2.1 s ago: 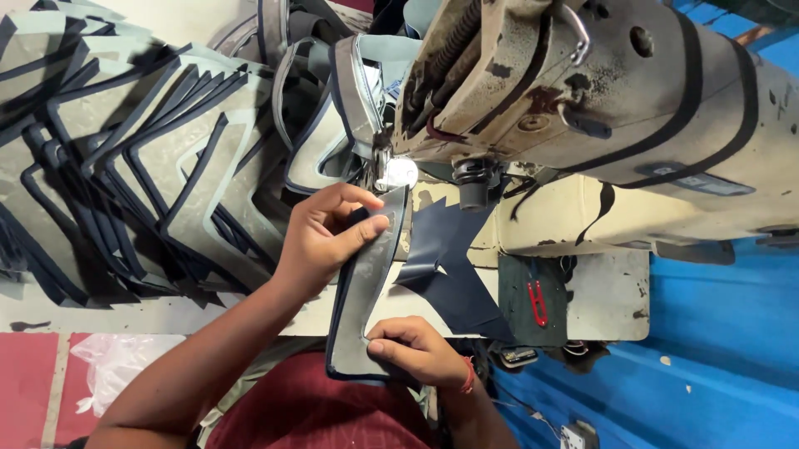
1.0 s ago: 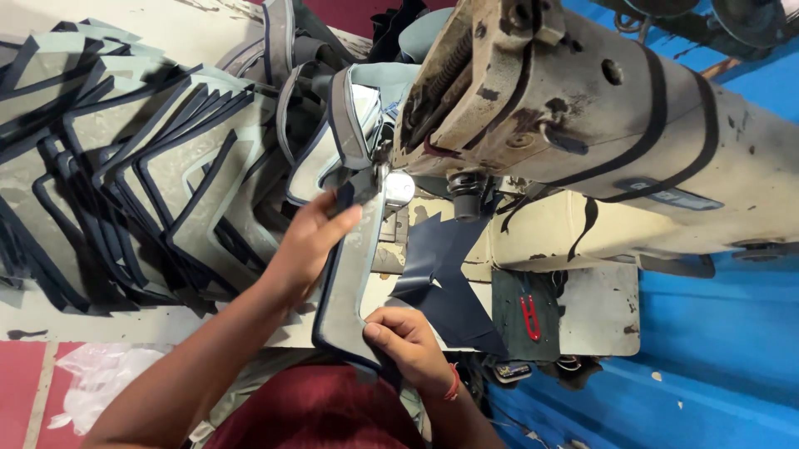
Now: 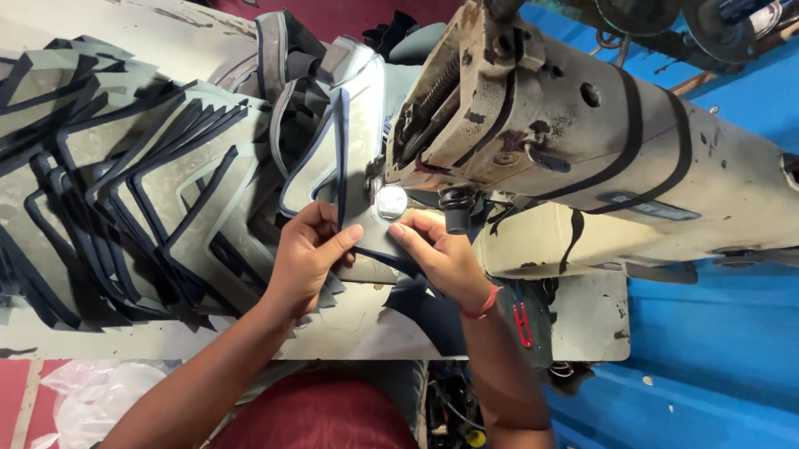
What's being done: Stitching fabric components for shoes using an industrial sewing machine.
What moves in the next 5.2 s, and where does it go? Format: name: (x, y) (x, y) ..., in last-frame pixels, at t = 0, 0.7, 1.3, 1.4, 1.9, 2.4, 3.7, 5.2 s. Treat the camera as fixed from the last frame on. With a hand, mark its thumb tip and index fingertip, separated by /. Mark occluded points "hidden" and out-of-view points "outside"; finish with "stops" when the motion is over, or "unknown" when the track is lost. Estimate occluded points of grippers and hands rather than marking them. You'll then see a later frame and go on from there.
grey V-shaped shoe panel with navy edge: (363, 215) (373, 219) (351, 264) (341, 269) (326, 272) (336, 262) (348, 249) (361, 211)
left hand: (357, 229)/(341, 228) (363, 215)/(360, 193) (340, 263)/(337, 226) (328, 273)/(322, 221) (316, 281)/(319, 239) (325, 244)/(330, 227) (344, 249)/(352, 246) (353, 174)/(357, 165)
right hand: (395, 232)/(392, 239) (587, 268)/(618, 262) (583, 268)/(618, 262) (584, 266)/(620, 262) (603, 267)/(626, 260) (582, 252)/(625, 252) (375, 285)/(367, 285) (373, 223)/(367, 234)

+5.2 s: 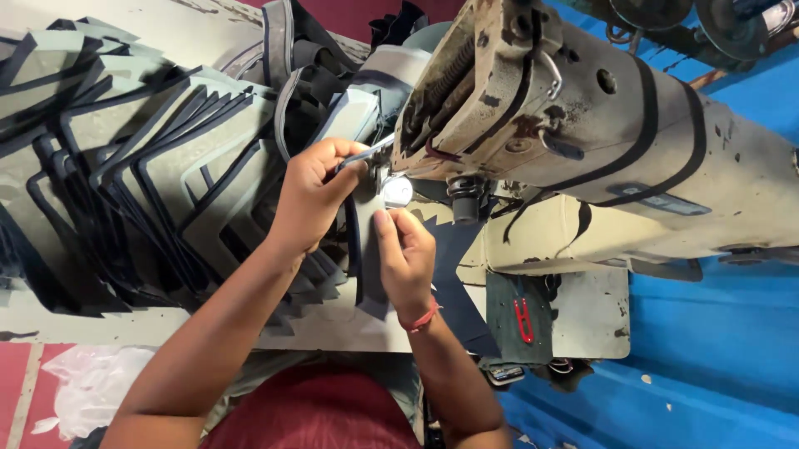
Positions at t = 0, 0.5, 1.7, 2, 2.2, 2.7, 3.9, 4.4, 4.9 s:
grey V-shaped shoe panel with navy edge: (368, 206) (360, 203) (351, 135) (355, 128) (358, 127) (357, 137) (354, 152) (358, 128) (350, 121)
stack of navy fabric strips: (452, 268) (452, 268) (452, 268) (452, 268) (452, 268) (452, 268) (452, 268) (452, 268) (430, 269)
left hand: (361, 168)/(365, 159) (356, 199)/(352, 184) (342, 163)/(341, 166) (352, 162)/(348, 177) (357, 160)/(349, 176) (358, 185)/(351, 201) (352, 222)/(346, 198) (354, 165)/(349, 143) (382, 305)/(384, 291)
right hand: (379, 218)/(374, 229) (375, 237)/(367, 233) (380, 240)/(364, 245) (614, 259)/(641, 249) (584, 267)/(617, 260) (586, 265)/(617, 256) (557, 271)/(586, 263) (358, 342)/(357, 330) (417, 288)/(426, 287)

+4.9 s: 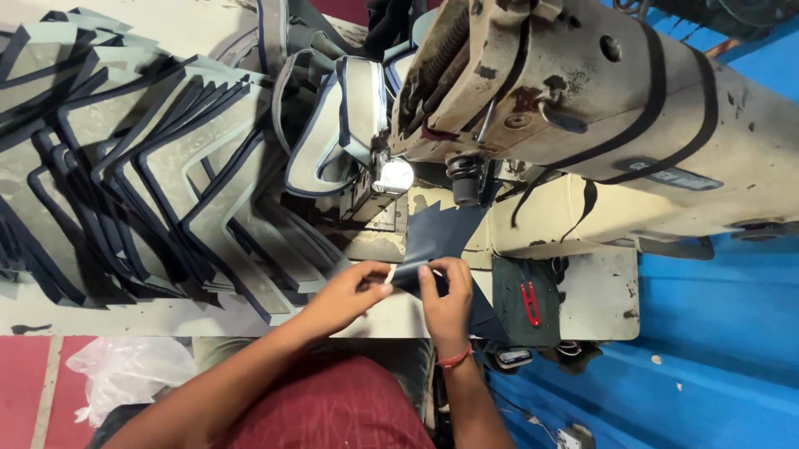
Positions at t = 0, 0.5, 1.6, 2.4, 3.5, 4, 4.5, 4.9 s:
grey V-shaped shoe panel with navy edge: hidden hidden hidden hidden hidden hidden (238, 248) (273, 247)
navy V-shaped fabric strip: hidden hidden (454, 254) (446, 255) (488, 274) (370, 399) (338, 384) (354, 385)
stack of navy fabric strips: (434, 249) (440, 256) (459, 254) (441, 267) stops
left hand: (386, 288)/(388, 275) (409, 279)/(406, 253) (431, 249)/(439, 223) (388, 295)/(398, 279) (409, 308)/(416, 281) (352, 417)/(374, 397) (329, 412)/(339, 401) (338, 411)/(351, 399)
right hand: (422, 271)/(430, 270) (412, 299)/(427, 268) (435, 281)/(454, 249) (448, 267)/(450, 262) (492, 287)/(491, 277) (235, 287)/(240, 249) (296, 271)/(290, 253) (301, 284)/(295, 260)

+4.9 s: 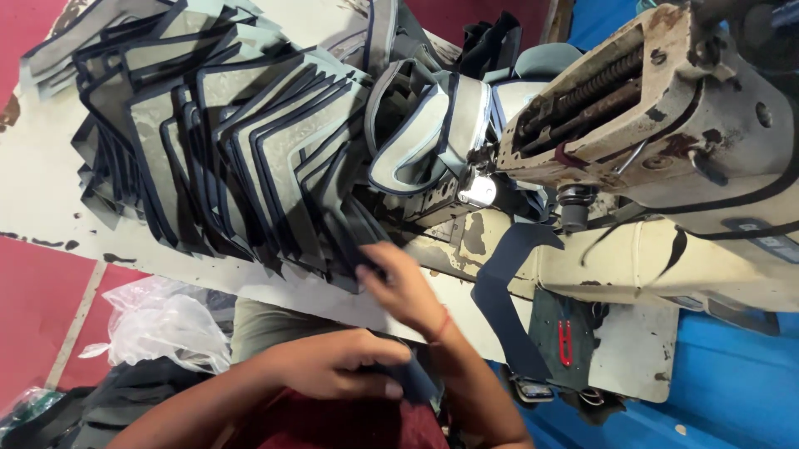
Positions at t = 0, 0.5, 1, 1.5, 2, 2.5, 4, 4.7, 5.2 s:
grey V-shaped shoe panel with navy edge: (347, 231) (360, 241) (379, 230) (381, 298) (412, 299) (407, 282) (443, 206) (449, 147) (454, 98)
navy V-shaped fabric strip: (412, 377) (345, 259) (358, 239) (367, 306) (398, 304) (390, 292) hidden hidden hidden
left hand: (395, 398)/(407, 390) (339, 228)/(372, 234) (360, 251)/(376, 244) (395, 206)/(407, 195) (454, 217)/(458, 202) (443, 201)/(442, 183) (437, 214)/(427, 207) (422, 196)/(420, 195) (443, 132)/(435, 138)
right hand: (365, 271)/(364, 248) (396, 304)/(396, 276) (391, 268)/(387, 252) (409, 331)/(405, 333) (425, 343)/(421, 353) (426, 320)/(418, 330) (460, 237)/(449, 230) (459, 216)/(447, 236) (451, 218)/(430, 220)

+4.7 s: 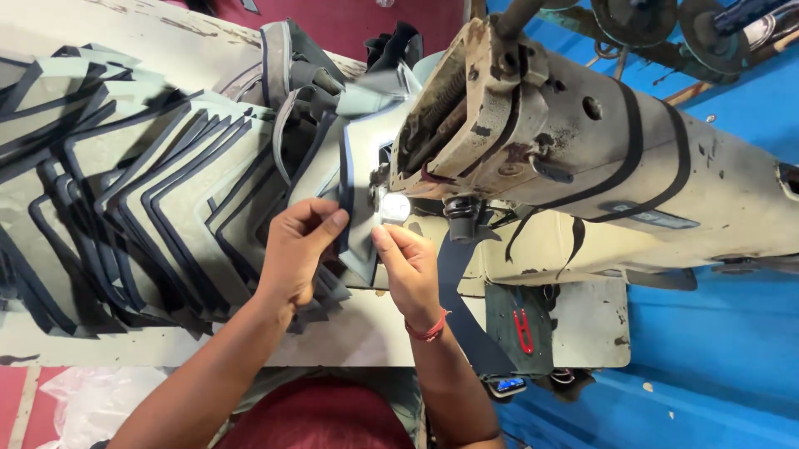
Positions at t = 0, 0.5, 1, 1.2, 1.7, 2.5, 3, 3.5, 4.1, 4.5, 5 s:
grey V-shaped shoe panel with navy edge: (363, 162) (358, 113) (363, 106) stops
grey V-shaped shoe panel with navy edge: hidden hidden hidden hidden (278, 259) (305, 317) (291, 276) (304, 270) (335, 332) (359, 323) (349, 312)
navy V-shaped fabric strip: (452, 268) (452, 268) (446, 278) (443, 274) (367, 378) (373, 279) (273, 286) (283, 276) (316, 345) (336, 337) (327, 328)
left hand: (343, 217)/(341, 217) (348, 151)/(342, 159) (359, 294)/(364, 286) (374, 305)/(380, 297) (362, 401)/(375, 392) (303, 291)/(320, 280) (284, 280)/(300, 259) (290, 284)/(306, 269) (332, 242)/(340, 224) (371, 243)/(377, 226) (367, 229)/(366, 208)
right hand: (378, 231)/(373, 253) (371, 235)/(353, 241) (428, 300)/(435, 294) (444, 292)/(447, 288) (291, 283)/(299, 258) (391, 322)/(377, 300) (342, 332)/(336, 303) (335, 299)/(334, 288) (364, 362)/(362, 364) (377, 364)/(378, 377) (369, 351)/(366, 364)

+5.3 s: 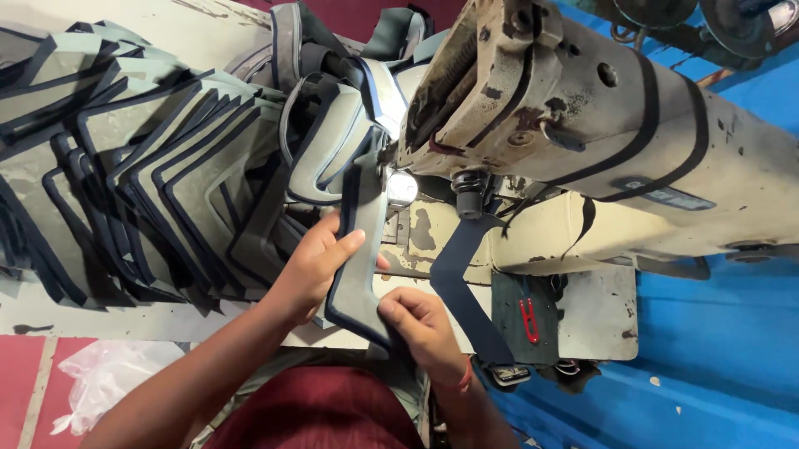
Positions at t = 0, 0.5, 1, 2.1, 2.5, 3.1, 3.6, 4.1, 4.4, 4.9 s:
grey V-shaped shoe panel with navy edge: (357, 272) (374, 220) (377, 203) (369, 157) (367, 113) (357, 115) stops
grey V-shaped shoe panel with navy edge: hidden hidden hidden hidden hidden hidden (332, 283) (331, 328) (300, 267) (303, 247)
navy V-shaped fabric strip: (447, 274) (447, 274) (447, 274) (447, 274) (447, 274) (447, 264) (387, 364) (353, 247) (269, 285) (269, 260)
left hand: (358, 234)/(373, 227) (362, 245)/(361, 236) (361, 171)/(360, 165) (346, 194)/(350, 194) (351, 147)/(347, 147) (374, 291)/(380, 277) (359, 363)/(373, 354) (321, 316)/(336, 324) (271, 253)/(315, 259) (288, 273)/(305, 258)
right hand: (385, 304)/(379, 318) (406, 240)/(405, 252) (381, 216)/(380, 227) (383, 218)/(370, 234) (357, 245)/(345, 248) (444, 281)/(448, 278) (353, 273)/(359, 266) (371, 288)/(364, 267) (333, 327)/(323, 297) (323, 288)/(321, 262)

